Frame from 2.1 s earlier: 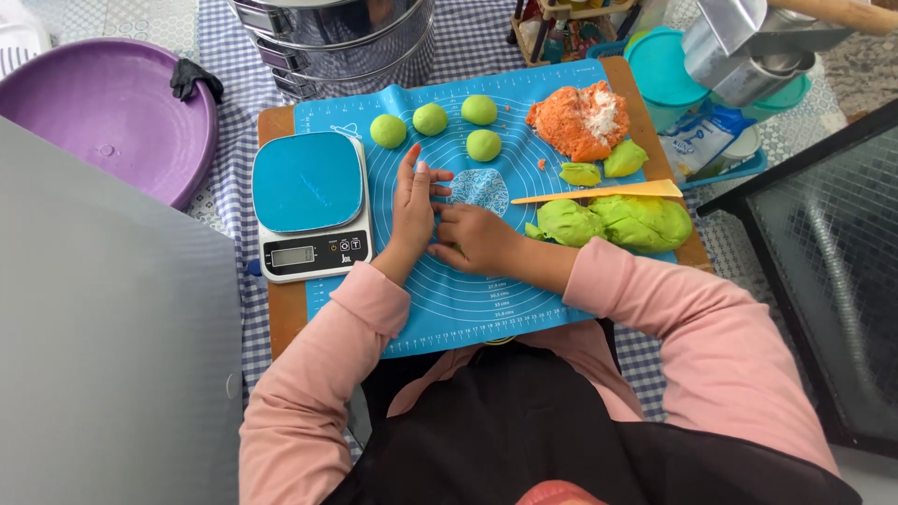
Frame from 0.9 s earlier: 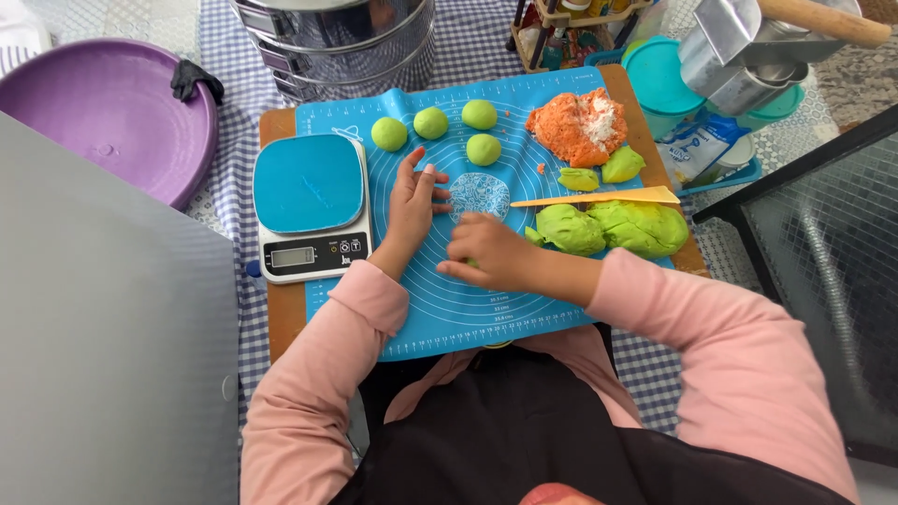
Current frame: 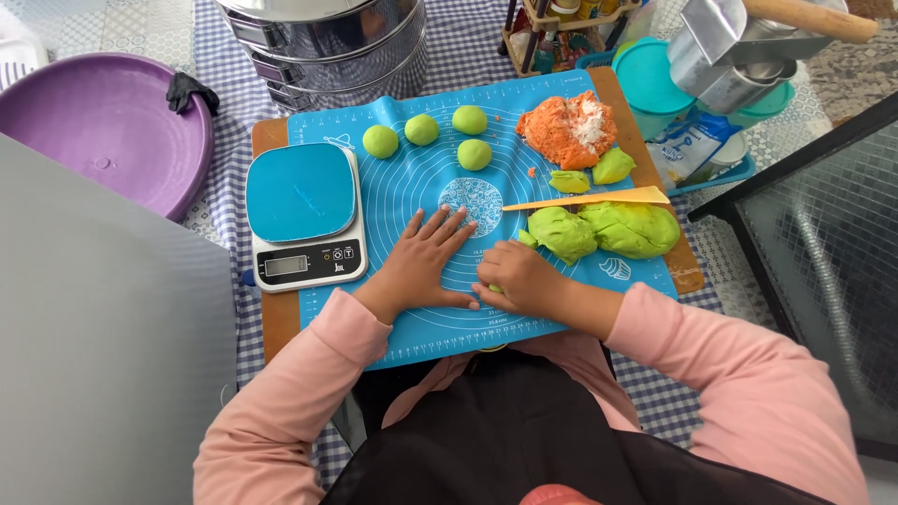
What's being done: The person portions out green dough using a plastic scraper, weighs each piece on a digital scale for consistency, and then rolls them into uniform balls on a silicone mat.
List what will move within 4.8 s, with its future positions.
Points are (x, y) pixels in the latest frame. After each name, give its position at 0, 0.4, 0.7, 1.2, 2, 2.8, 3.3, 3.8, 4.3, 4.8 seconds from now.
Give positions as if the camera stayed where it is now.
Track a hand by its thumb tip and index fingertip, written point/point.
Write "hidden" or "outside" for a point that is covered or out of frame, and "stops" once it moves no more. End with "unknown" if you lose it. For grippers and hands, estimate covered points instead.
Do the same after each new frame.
green dough ball: (498, 286) (527, 304) (460, 271) (472, 279) (473, 281) (464, 275) (524, 312) (461, 261) (491, 293) (521, 327)
left hand: (480, 308)/(476, 225) (482, 310)/(473, 221) (475, 307)/(458, 213) (465, 303)/(445, 206) (460, 300)/(445, 209) (460, 304)/(440, 205) stops
right hand: (472, 287)/(492, 285) (502, 304)/(520, 304) (432, 276)/(448, 270) (447, 274)/(467, 277) (441, 298)/(456, 277) (436, 277)/(455, 273) (495, 315)/(518, 312) (442, 259)/(444, 251) (451, 288)/(468, 288) (491, 327)/(514, 329)

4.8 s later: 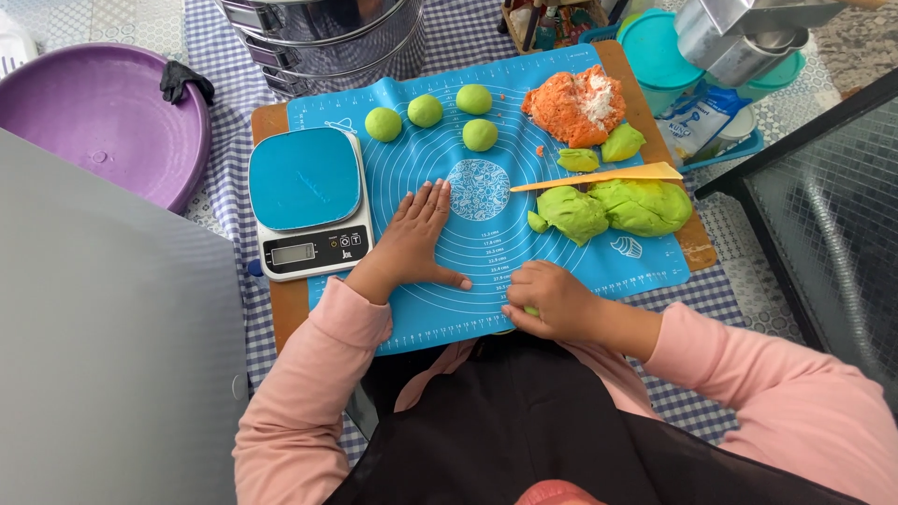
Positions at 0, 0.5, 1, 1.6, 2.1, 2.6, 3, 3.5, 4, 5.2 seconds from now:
green dough ball: (533, 307) hidden hidden (525, 290) (511, 264) (496, 237) (460, 257) (491, 275) (543, 281) (508, 291)
left hand: (474, 290)/(448, 190) (468, 289)/(448, 188) (463, 281)/(450, 189) (474, 290)/(450, 189) (473, 290)/(449, 190) (473, 290)/(449, 190) (468, 286)/(448, 188) (468, 284)/(450, 190) (496, 311)/(480, 216) (478, 308)/(471, 297)
right hand: (503, 309)/(526, 310) (431, 262)/(452, 250) (448, 277)/(471, 269) (491, 309)/(515, 291) (463, 259)/(483, 248) (455, 239)/(489, 243) (429, 268)/(448, 258) (459, 279)/(484, 274) (510, 286)/(534, 288) (476, 291)/(503, 292)

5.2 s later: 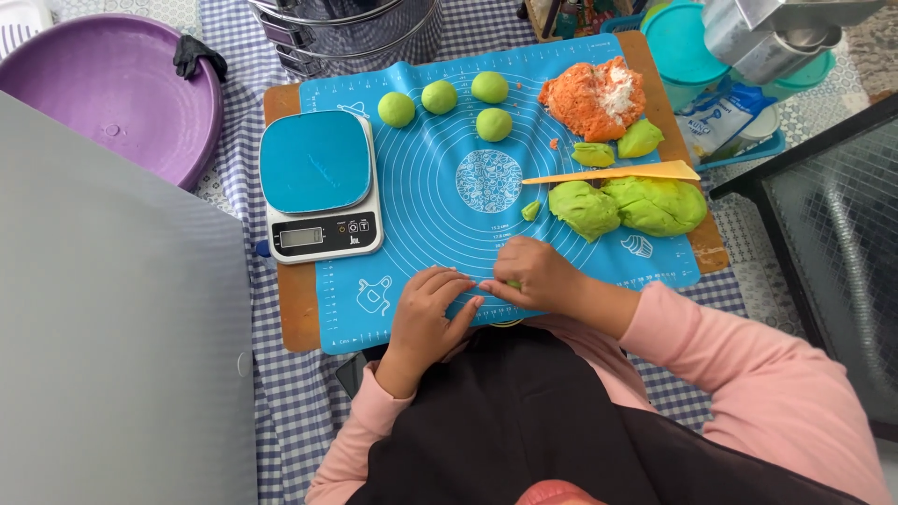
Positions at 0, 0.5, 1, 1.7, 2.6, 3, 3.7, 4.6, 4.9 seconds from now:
green dough ball: (515, 283) (552, 231) (518, 236) (474, 242) (524, 275) (545, 289) (441, 230) hidden hidden
left hand: (483, 299)/(476, 288) (533, 299)/(517, 243) (525, 315)/(531, 273) (521, 317)/(529, 277) (512, 311)/(518, 284) (510, 299)/(509, 261) (517, 308)/(522, 265) (513, 311)/(517, 272) (503, 306)/(506, 280)
right hand: (482, 282)/(509, 284) (521, 230)/(527, 237) (418, 234)/(425, 226) (440, 245)/(464, 242) (466, 258)/(483, 251) (517, 287)/(534, 286) (424, 239)/(417, 229) (440, 240)/(470, 241) (462, 248)/(493, 249)

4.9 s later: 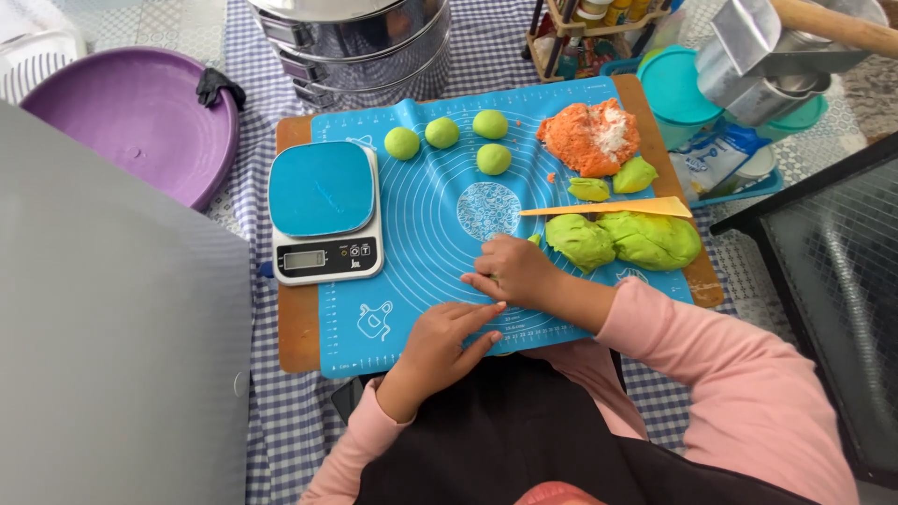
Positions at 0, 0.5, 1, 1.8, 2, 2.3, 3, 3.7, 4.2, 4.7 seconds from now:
green dough ball: hidden (553, 265) (463, 238) hidden hidden hidden (452, 269) (457, 173) stops
left hand: (500, 335)/(504, 310) (502, 328)/(496, 280) (499, 329)/(493, 284) (494, 334)/(500, 304) (484, 327)/(487, 305) (483, 317)/(480, 302) (485, 326)/(483, 308) stops
right hand: (463, 276)/(493, 278) (548, 227)/(552, 254) (437, 249)/(446, 231) (426, 281)/(449, 271) (449, 285)/(476, 278) (477, 287)/(508, 293) (423, 276)/(444, 270) (441, 191)/(446, 173) (431, 180)/(430, 151) (444, 171)/(447, 141)

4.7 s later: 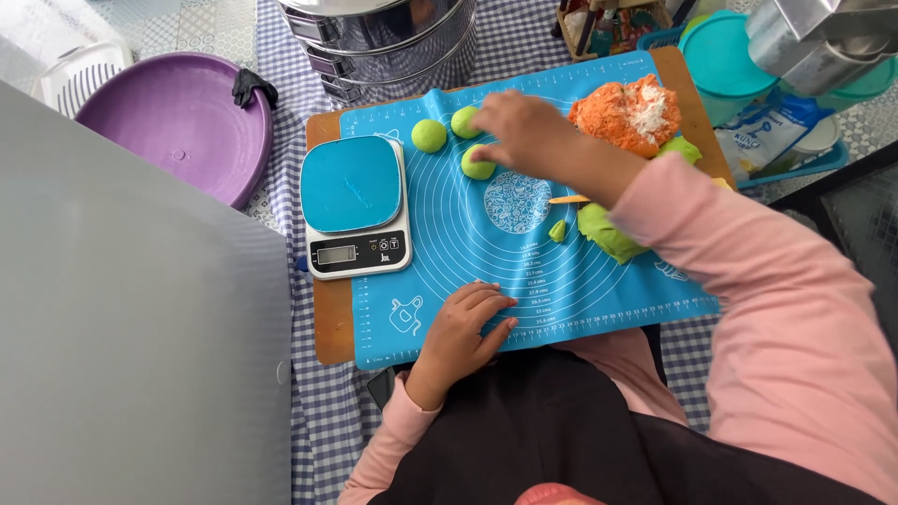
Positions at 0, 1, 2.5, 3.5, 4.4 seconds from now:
yellow plastic scraper: (571, 199) (661, 193) (741, 251) (643, 267) (657, 253)
medium green dough lump: (606, 233) (606, 233) (600, 253) (587, 273) hidden
left hand: (516, 320)/(516, 304) (531, 339)/(533, 303) (599, 268)/(593, 246) (598, 285)/(590, 255) (473, 242)/(461, 212)
right hand: (470, 159)/(473, 127) (664, 193)/(687, 179) (694, 223)/(649, 235) (587, 233)/(585, 254) (613, 223)/(597, 242)

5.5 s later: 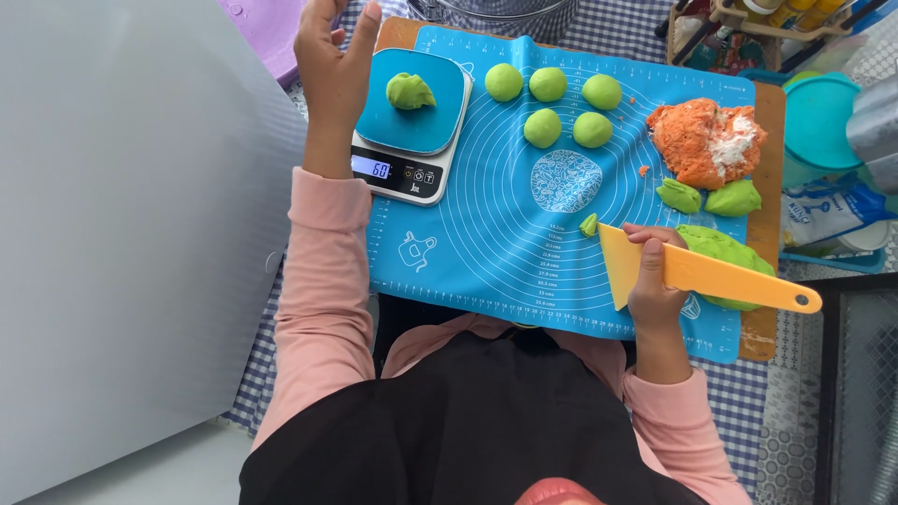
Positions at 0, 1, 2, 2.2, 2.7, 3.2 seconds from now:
yellow plastic scraper: (702, 275) (843, 300) (769, 218) stops
medium green dough lump: hidden (641, 267) (633, 257) (642, 262) (659, 223) (671, 219)
small green dough portion: (410, 93) (416, 91) (459, 114) (464, 110) (467, 110) (503, 160)
left hand: (371, 9)/outside (434, 91)/(426, 80) (479, 92)/(471, 96) (474, 91)/(476, 87) (466, 90)/(476, 85) (512, 132)/(522, 131)
right hand: (651, 238)/(634, 237) (776, 279)/(723, 258) (607, 260)/(616, 239) (614, 251)/(627, 238) (629, 210)/(645, 202) (549, 223)/(558, 194)

